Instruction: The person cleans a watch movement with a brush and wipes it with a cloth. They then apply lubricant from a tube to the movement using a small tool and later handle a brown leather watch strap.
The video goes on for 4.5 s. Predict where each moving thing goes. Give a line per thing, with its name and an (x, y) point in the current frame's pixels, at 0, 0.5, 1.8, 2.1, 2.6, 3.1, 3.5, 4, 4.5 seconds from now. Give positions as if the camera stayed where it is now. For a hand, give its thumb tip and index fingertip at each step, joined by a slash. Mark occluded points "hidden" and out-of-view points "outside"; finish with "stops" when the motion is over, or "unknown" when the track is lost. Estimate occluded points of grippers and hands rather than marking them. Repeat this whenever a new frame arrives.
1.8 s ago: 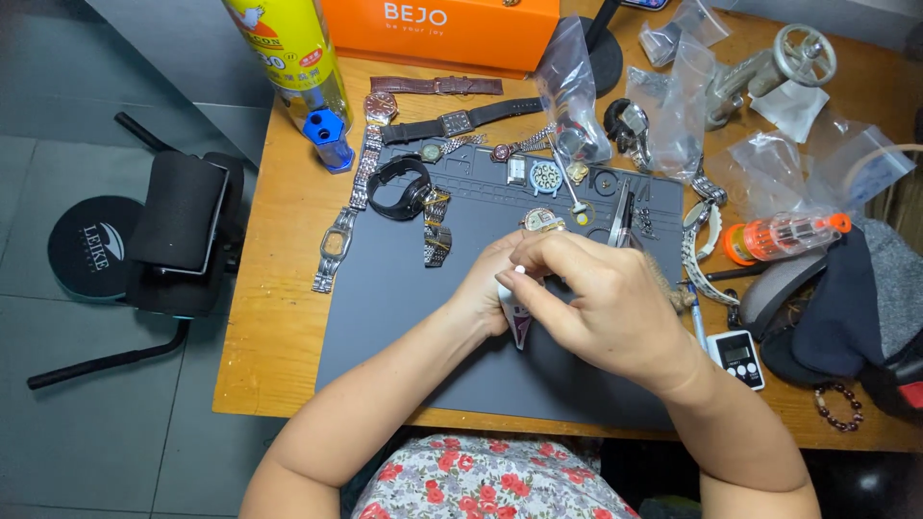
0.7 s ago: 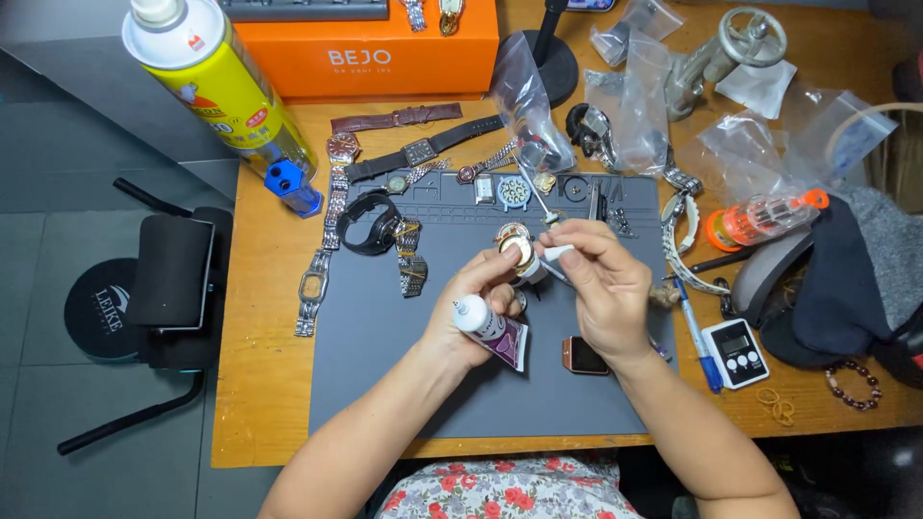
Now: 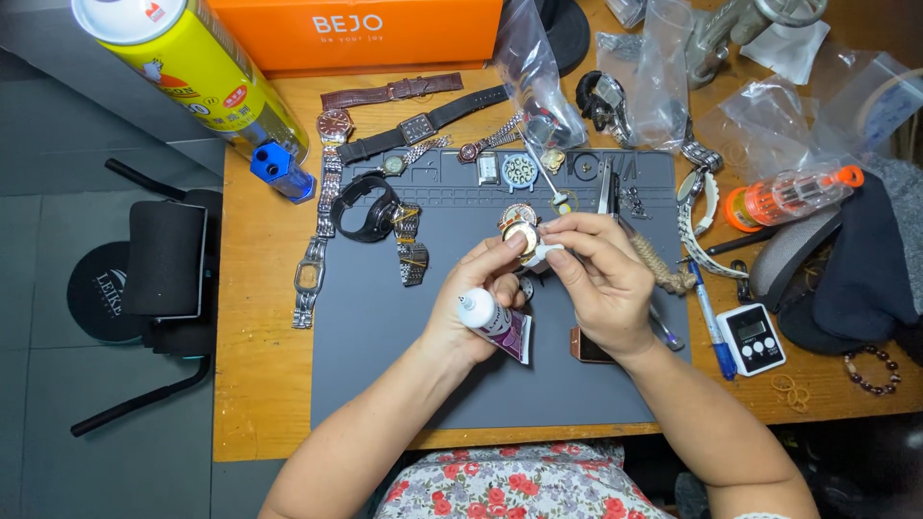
small white tube cap: (548, 249) (552, 245) (571, 228) (574, 235) (573, 239) (571, 239) (573, 236) (569, 230) (534, 263)
gold watch with white strap: (521, 239) (523, 243) (529, 243) (530, 245) (528, 248) (534, 246) (537, 249) (540, 247) (520, 234)
left hand: (516, 237)/(508, 245) (517, 240)/(512, 244) (526, 242)/(520, 248) (526, 243)/(522, 250) (522, 243)/(521, 249) (531, 242)/(531, 248) (532, 245)/(533, 250) (538, 240)/(539, 244) (513, 224)/(505, 238)
right hand: (550, 251)/(546, 239) (555, 243)/(551, 233) (576, 224)/(568, 217) (586, 225)/(574, 226) (582, 226)/(571, 230) (583, 225)/(571, 232) (584, 225)/(572, 233) (579, 224)/(571, 225) (541, 269)/(540, 269)

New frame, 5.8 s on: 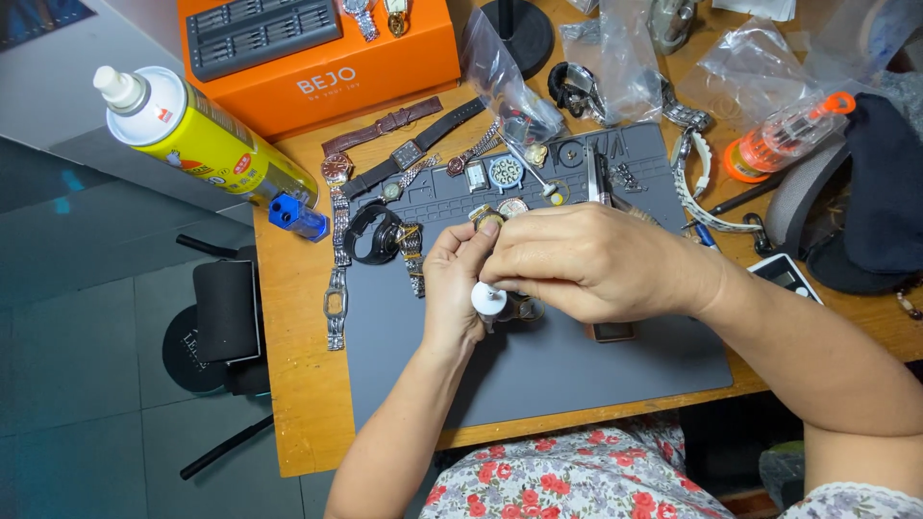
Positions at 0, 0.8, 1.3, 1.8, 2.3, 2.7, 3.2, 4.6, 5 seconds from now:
right hand: (516, 285)/(494, 277) (513, 283)/(495, 277) (520, 286)/(494, 276) (520, 286)/(493, 279) (520, 287)/(493, 280) (521, 295)/(492, 281) (516, 299)/(506, 286) (478, 267)/(470, 266) (476, 272)/(470, 271)

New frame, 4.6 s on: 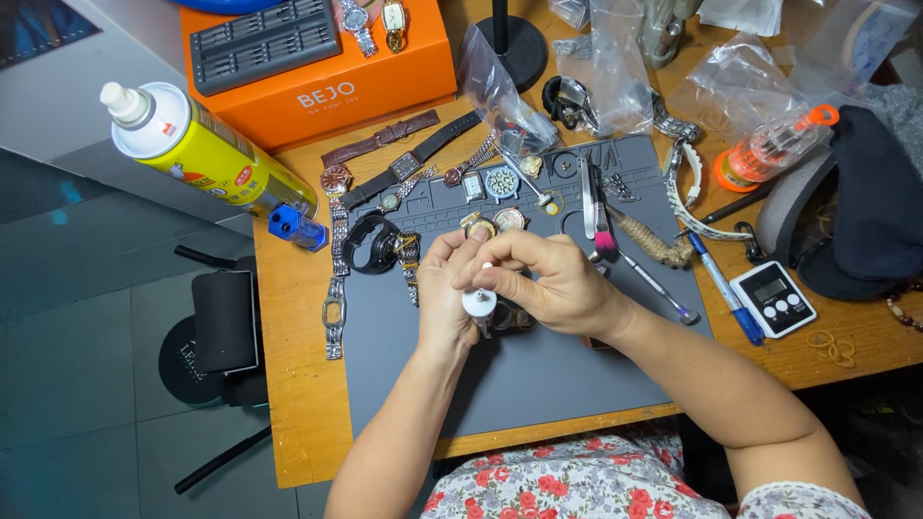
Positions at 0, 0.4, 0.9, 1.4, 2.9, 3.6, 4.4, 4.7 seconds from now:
white and purple glue tube: (480, 307) (480, 308) (478, 309) (481, 303) (565, 249) (537, 276) stops
small white tube cap: (487, 267) (487, 271) (484, 278) (489, 270) (597, 187) (593, 221) (569, 243) (570, 243)
left hand: (477, 229)/(475, 236) (480, 229)/(476, 236) (480, 231)/(476, 237) (480, 226)/(475, 233) (487, 235)/(463, 225) (547, 286)/(559, 253) (559, 290)/(565, 255) (559, 290)/(565, 255)
right hand: (476, 276)/(469, 274) (475, 280)/(469, 279) (478, 288)/(473, 283) (488, 273)/(478, 271) (574, 252)/(569, 257) (606, 199)/(590, 210) (575, 224)/(566, 231) (572, 225)/(566, 233)

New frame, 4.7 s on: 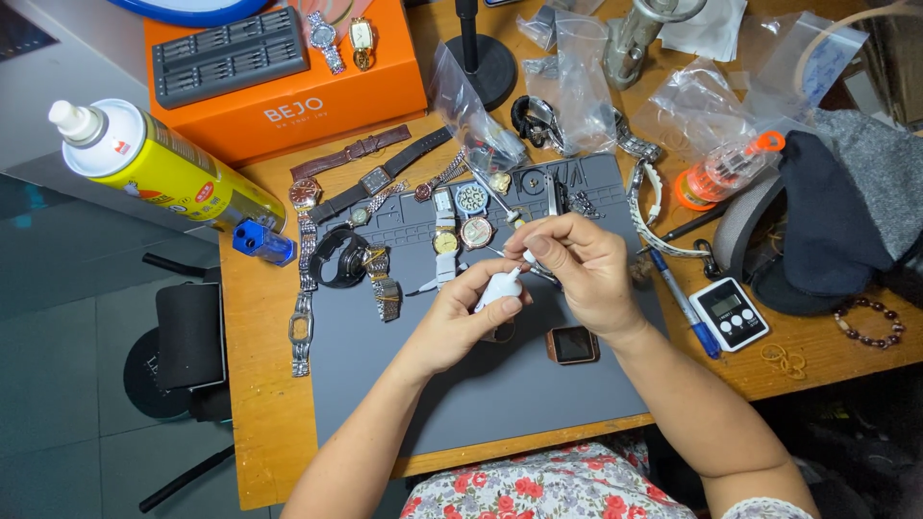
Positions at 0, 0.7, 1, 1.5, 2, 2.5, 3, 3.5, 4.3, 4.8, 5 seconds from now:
white and purple glue tube: (499, 291) (498, 292) (498, 292) (503, 295) (505, 294) (498, 291) (501, 293) (490, 303) (503, 328) stops
small white tube cap: (529, 257) (528, 256) (526, 256) (533, 257) (534, 257) (538, 243) (532, 248) (514, 279) (521, 315) (531, 317) (530, 310)
left hand: (520, 302)/(527, 268) (521, 302)/(524, 268) (520, 301)/(524, 267) (525, 305)/(529, 271) (527, 305)/(528, 275) (518, 297)/(526, 268) (523, 297)/(528, 270) (511, 320)/(511, 293) (512, 343)/(511, 312) (502, 348)/(505, 339) (508, 344)/(508, 330)
right hand: (531, 239)/(526, 247) (531, 239)/(525, 246) (530, 238)/(525, 246) (535, 238)/(530, 245) (536, 240)/(530, 249) (527, 246)/(520, 248) (517, 249)/(514, 257) (520, 286)/(506, 271) (517, 308)/(532, 320) (519, 322)/(525, 320) (520, 316)/(528, 318)

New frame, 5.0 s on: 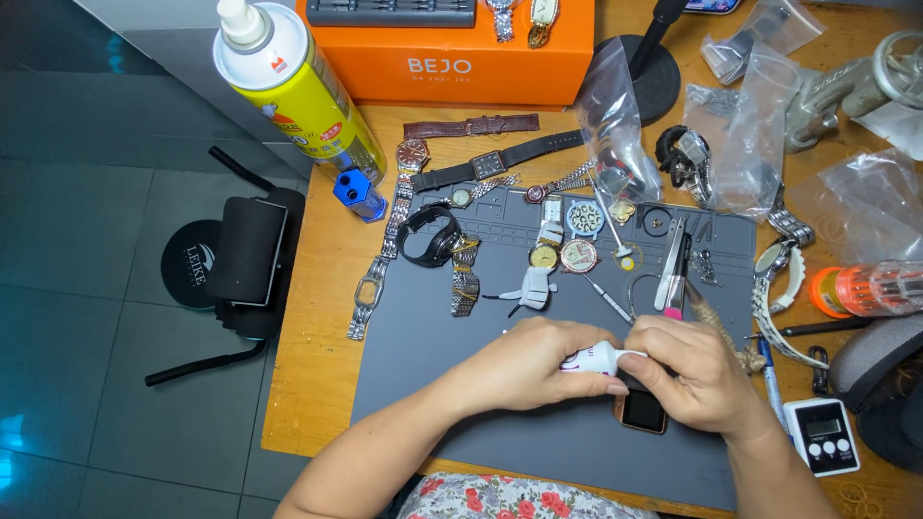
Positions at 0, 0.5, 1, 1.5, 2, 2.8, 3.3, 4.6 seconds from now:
white and purple glue tube: (590, 360) (556, 412) (564, 405) (547, 290) (494, 75) (527, 109) (578, 134) (443, 79)
small white tube cap: (632, 356) (629, 375) (633, 372) (559, 236) (486, 17) (551, 44) (623, 117) (427, 51)
left hand: (613, 392)/(607, 372) (617, 388)/(626, 420) (622, 395)/(609, 415) (558, 293)/(570, 243) (523, 66)/(481, 34) (461, 112)/(455, 102) (555, 151)/(540, 126) (470, 85)/(423, 75)
right hand: (624, 362)/(633, 367) (627, 372)/(646, 390) (632, 364)/(649, 386) (689, 312)/(686, 303) (662, 308)/(676, 306) (686, 297)/(699, 302) (663, 306)/(680, 314) (640, 287)/(650, 297)

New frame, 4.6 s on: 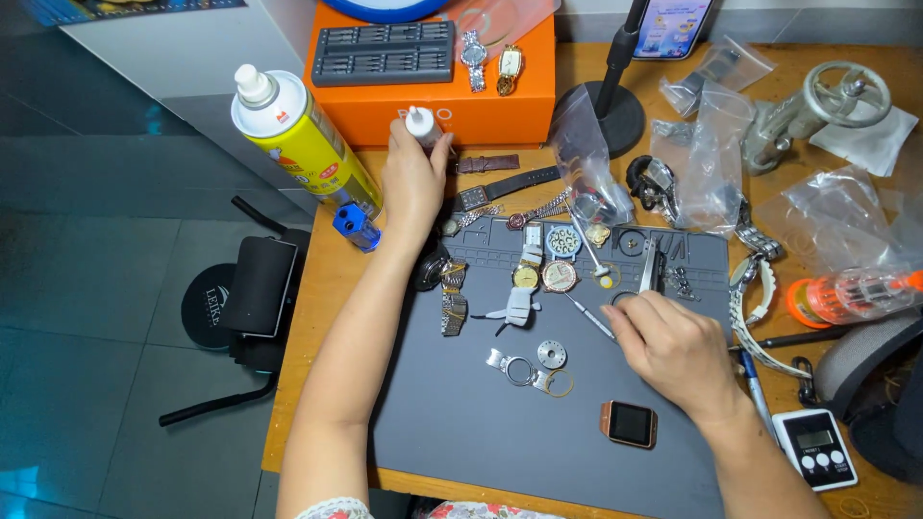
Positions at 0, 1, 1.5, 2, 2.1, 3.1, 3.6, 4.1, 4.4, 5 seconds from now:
white and purple glue tube: (427, 134) (443, 155) (455, 227) stops
small white tube cap: (414, 112) (431, 108) (434, 123) (434, 123) (434, 123) hidden hidden hidden hidden hidden
brown leather watch strap: (483, 164) (483, 164) (476, 196) (580, 188) (594, 194) (567, 385) (535, 393) (542, 388) (537, 368) (557, 351)
twine-wrapped awl: (692, 354) (692, 354) (692, 354) (692, 354) (692, 354) (729, 375) (653, 321) (677, 323) (689, 321) (631, 340)
left hand: (453, 137)/(413, 132) (445, 139)/(417, 138) (485, 198)/(488, 179) (507, 176)/(511, 168) (515, 168)/(523, 157) (556, 387)/(551, 364) (508, 355)/(533, 354) (535, 405)/(536, 349) (520, 349)/(522, 309) (505, 329)/(502, 302)
right hand: (611, 306)/(622, 315) (619, 309)/(629, 315) (634, 305)/(645, 316) (765, 304)/(774, 314) (722, 324)/(736, 329) (735, 362)/(694, 330) (633, 346)/(618, 330) (629, 329)/(631, 320) (641, 324)/(642, 317) (610, 365)/(599, 362)

